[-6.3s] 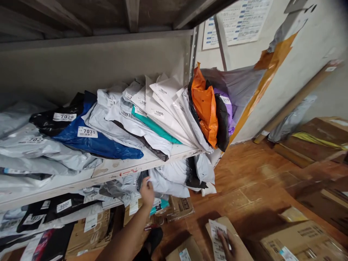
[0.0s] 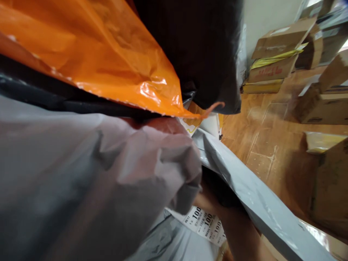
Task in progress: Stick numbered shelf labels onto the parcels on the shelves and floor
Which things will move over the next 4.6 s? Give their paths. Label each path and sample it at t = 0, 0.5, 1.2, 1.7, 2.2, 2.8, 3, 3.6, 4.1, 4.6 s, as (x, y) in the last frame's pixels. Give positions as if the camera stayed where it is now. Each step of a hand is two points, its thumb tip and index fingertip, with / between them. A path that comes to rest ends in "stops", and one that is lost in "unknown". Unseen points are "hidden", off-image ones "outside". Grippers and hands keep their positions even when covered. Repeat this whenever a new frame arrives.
white label 1003: hidden (163, 220) outside outside outside stops
white label 1004: hidden hidden hidden hidden outside (197, 251) (195, 244) (190, 236) (186, 232) hidden

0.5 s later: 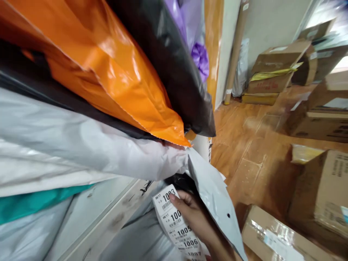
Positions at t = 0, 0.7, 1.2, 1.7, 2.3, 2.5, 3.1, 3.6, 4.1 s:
strip of white numbered labels: (178, 225) outside outside outside outside outside outside outside outside
white label 1003: (166, 198) outside outside outside stops
white label 1004: hidden hidden hidden outside (186, 223) (185, 219) (182, 215) (179, 213) hidden
white label 1006: (190, 244) outside hidden hidden hidden hidden hidden hidden hidden
right hand: (169, 194)/(166, 202) outside outside outside (192, 235)/(185, 216) (191, 229)/(185, 222) (188, 231)/(182, 230) outside (238, 249)/(219, 233)

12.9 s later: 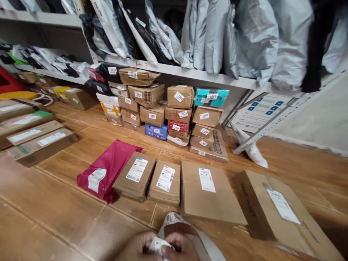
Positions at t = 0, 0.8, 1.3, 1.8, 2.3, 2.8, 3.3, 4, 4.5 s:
strip of white numbered labels: (159, 246) (132, 245) (136, 247) (123, 235) (113, 223) (120, 221) (124, 220) (86, 222) (85, 222)
white label 1009: hidden (135, 229) (140, 231) (129, 218) (117, 204) (124, 196) (126, 196) stops
white label 1001: hidden hidden hidden hidden (108, 234) (120, 221) (124, 220) (83, 229) (82, 227)
left hand: (163, 255)/(161, 257) (144, 214)/(144, 219) (143, 231)/(143, 241) (131, 214)/(134, 217) (116, 204)/(113, 217) (128, 194)/(126, 202) (131, 199)/(128, 205) (89, 206)/(90, 216) unknown
right hand: (162, 248)/(162, 249) (142, 214)/(143, 217) (166, 201)/(170, 210) (134, 217)/(136, 216) (124, 206)/(124, 209) (132, 197)/(135, 198) (135, 196)/(136, 209) (93, 209)/(96, 210) (94, 207)/(94, 207)

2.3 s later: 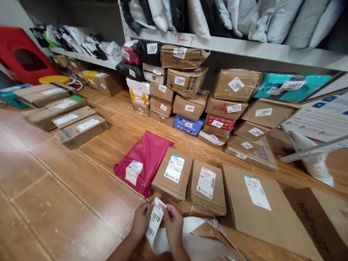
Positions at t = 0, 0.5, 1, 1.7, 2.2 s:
strip of white numbered labels: (154, 221) (160, 219) (161, 218) (130, 216) (128, 214)
white label 1009: (160, 204) (163, 195) stops
white label 1001: (151, 232) (159, 219) (162, 217) (128, 222) (126, 219)
left hand: (156, 201)/(153, 213) (166, 192)/(163, 199) (167, 197)/(164, 201) (131, 201)/(131, 209) unknown
right hand: (164, 205)/(162, 207) (170, 197)/(170, 196) (171, 194)/(172, 207) (135, 204)/(136, 203) (135, 201)/(134, 200)

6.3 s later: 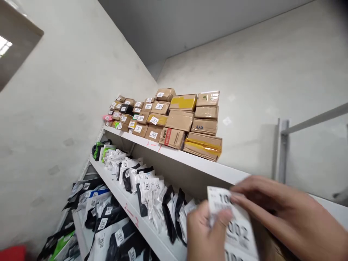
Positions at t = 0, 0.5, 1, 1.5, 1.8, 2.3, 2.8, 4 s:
strip of white numbered labels: (233, 232) (171, 176) (163, 158) (165, 147) (165, 147) (162, 149) (163, 147) (182, 165)
white label 1001: (222, 198) (171, 140) (170, 141) hidden hidden hidden hidden (171, 141)
white label 1002: (235, 232) (171, 149) (166, 151) (174, 126) (174, 122) (178, 120) stops
white label 1003: hidden (171, 158) (161, 155) (167, 134) (169, 130) (164, 132) (166, 123) (175, 105)
left hand: (213, 189)/(219, 198) (173, 143)/(171, 148) (163, 149)/(162, 157) (171, 127)/(174, 131) (174, 122)/(174, 125) (168, 131)/(166, 137) (168, 121)/(170, 125) (185, 157)/(190, 164)
right hand: (218, 184)/(218, 187) (174, 137)/(175, 139) (173, 142)/(172, 139) (171, 125)/(174, 125) (174, 121)/(176, 122) (180, 118)/(179, 116) (168, 122)/(169, 122) (183, 155)/(187, 154)

